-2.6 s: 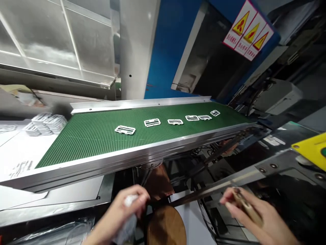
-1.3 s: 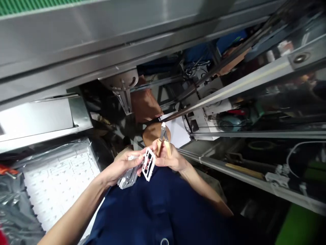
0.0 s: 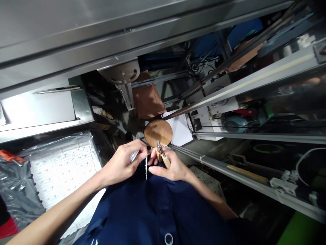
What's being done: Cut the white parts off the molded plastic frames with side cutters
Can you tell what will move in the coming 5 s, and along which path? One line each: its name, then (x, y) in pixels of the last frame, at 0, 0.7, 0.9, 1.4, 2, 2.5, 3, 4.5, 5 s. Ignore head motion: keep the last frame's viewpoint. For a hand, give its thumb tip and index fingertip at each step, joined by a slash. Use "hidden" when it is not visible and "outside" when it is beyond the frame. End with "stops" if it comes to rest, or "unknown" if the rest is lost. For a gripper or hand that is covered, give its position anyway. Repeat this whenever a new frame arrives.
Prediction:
side cutters with tan handles: (162, 154) (164, 158) (164, 158) (167, 153) (160, 140) (166, 145) (165, 145) (154, 120) (176, 110)
stack of white plastic frames: (134, 156) (135, 157) (137, 157) (137, 153) (140, 155) (131, 160) (132, 160) (124, 157) (126, 133)
white molded plastic frame: (146, 167) (146, 171) (147, 171) (146, 168) (149, 166) (137, 155) (139, 156) (132, 153) (132, 132)
left hand: (147, 153)/(147, 157) (146, 154)/(146, 159) (147, 154)/(146, 159) (149, 153)/(147, 157) (153, 164)/(152, 153) (137, 137)/(148, 139) (139, 141)/(150, 142) (139, 133)/(148, 143) unknown
right hand: (152, 169)/(153, 158) (172, 163)/(169, 154) (173, 163)/(170, 153) (173, 155)/(178, 155) (153, 152)/(157, 148) (168, 150)/(166, 143) (168, 149)/(166, 145) (150, 128)/(150, 128) unknown

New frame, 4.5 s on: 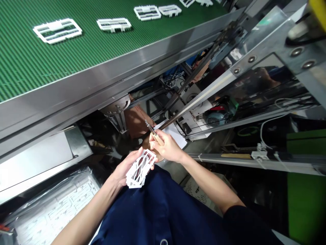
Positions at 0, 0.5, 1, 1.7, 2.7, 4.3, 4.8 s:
side cutters with tan handles: (154, 134) (168, 123) (184, 111) (167, 119) (175, 117) (297, 36) (266, 49)
stack of white plastic frames: (138, 172) (137, 151) (135, 126) (127, 125) (134, 131) hidden hidden
white molded plastic frame: (143, 167) (141, 148) (138, 126) (131, 121) (139, 127) hidden hidden

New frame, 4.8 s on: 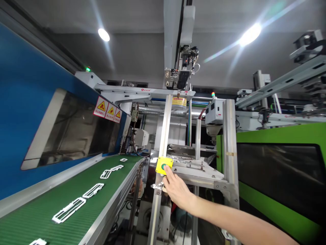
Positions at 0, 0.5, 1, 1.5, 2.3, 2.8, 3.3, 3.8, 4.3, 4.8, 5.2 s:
side cutters with tan handles: (160, 187) outside outside outside outside hidden outside outside outside outside outside
white molded plastic frame: (38, 242) (38, 242) (38, 242) (38, 242) (38, 242) (38, 242) (38, 242) (38, 242) hidden hidden outside
right hand: (170, 188)/(163, 180) outside outside outside outside unknown

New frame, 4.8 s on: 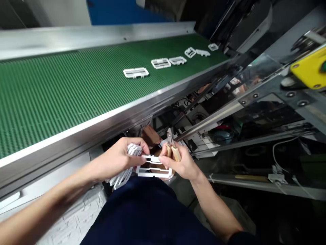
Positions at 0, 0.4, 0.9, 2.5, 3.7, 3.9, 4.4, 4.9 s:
side cutters with tan handles: (172, 146) (178, 150) (174, 152) (165, 178) (167, 173) (159, 169) (163, 165) (163, 164)
stack of white plastic frames: (125, 169) (137, 190) (142, 175) (140, 176) (143, 175) (143, 173) (136, 182) (133, 181)
white molded plastic frame: (154, 167) (163, 163) (161, 164) (150, 188) (151, 188) (152, 188) (151, 178) (140, 178)
left hand: (149, 161)/(148, 157) (144, 173)/(144, 176) (152, 159)/(151, 163) (151, 176)/(150, 182) (152, 175)/(150, 181) (154, 175)/(153, 181) (147, 170)/(154, 163) (136, 165)/(149, 163)
right hand: (163, 159)/(167, 155) (169, 158)/(173, 157) (165, 160)/(169, 158) (168, 180)/(167, 176) (170, 177)/(173, 176) (156, 185)/(156, 176) (152, 172)/(157, 172) (162, 169)/(160, 161)

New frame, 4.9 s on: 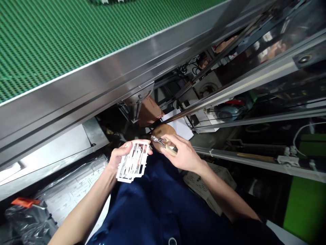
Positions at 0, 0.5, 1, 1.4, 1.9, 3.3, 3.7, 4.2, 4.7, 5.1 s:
side cutters with tan handles: (165, 144) (163, 148) (163, 149) (163, 144) (148, 135) (167, 134) (165, 136) (164, 137) (159, 131) (157, 130)
stack of white plastic frames: (130, 163) (129, 166) (128, 166) (130, 165) (134, 165) (129, 153) (129, 152) (129, 152) (132, 156) (133, 155)
white molded plastic frame: (138, 159) (136, 163) (136, 162) (138, 161) (140, 160) (133, 146) (133, 146) (133, 146) (137, 150) (139, 149)
left hand: (133, 146)/(148, 143) (134, 152)/(149, 150) (134, 151)/(148, 149) (134, 148)/(150, 148) (138, 146)/(145, 151) (127, 131)/(141, 130) (128, 131)/(141, 130) (128, 132)/(140, 131) (133, 136)/(144, 134) (135, 136)/(145, 137)
right hand: (164, 150)/(161, 140) (165, 151)/(166, 147) (166, 151)/(168, 150) (162, 149)/(166, 148) (141, 146)/(144, 141) (157, 141)/(160, 139) (155, 143)/(158, 140) (154, 145)/(157, 141) (149, 138)/(152, 135) (150, 137)/(151, 131)

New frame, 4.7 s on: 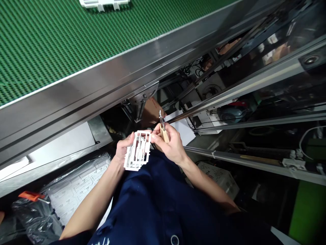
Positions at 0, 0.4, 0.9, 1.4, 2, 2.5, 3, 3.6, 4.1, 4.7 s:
side cutters with tan handles: (164, 129) (161, 128) (167, 127) (172, 124) (200, 123) (218, 135) (224, 141) (224, 147) (222, 157) (228, 150)
stack of white plastic frames: (135, 153) (137, 152) (136, 149) (144, 144) (156, 136) (179, 152) (188, 158) (191, 164) (186, 157) (183, 157)
white molded plastic frame: (141, 148) (143, 147) (141, 144) (155, 135) (174, 123) (192, 139) (200, 145) (201, 148) (203, 149) (207, 142)
right hand: (154, 136)/(156, 133) (154, 135)/(155, 129) (161, 131)/(164, 127) (169, 130)/(169, 124) (187, 130)/(190, 125) (209, 141)/(206, 138) (217, 146)/(213, 143) (214, 153)/(212, 147) (211, 158)/(213, 151) (215, 150)/(220, 144)

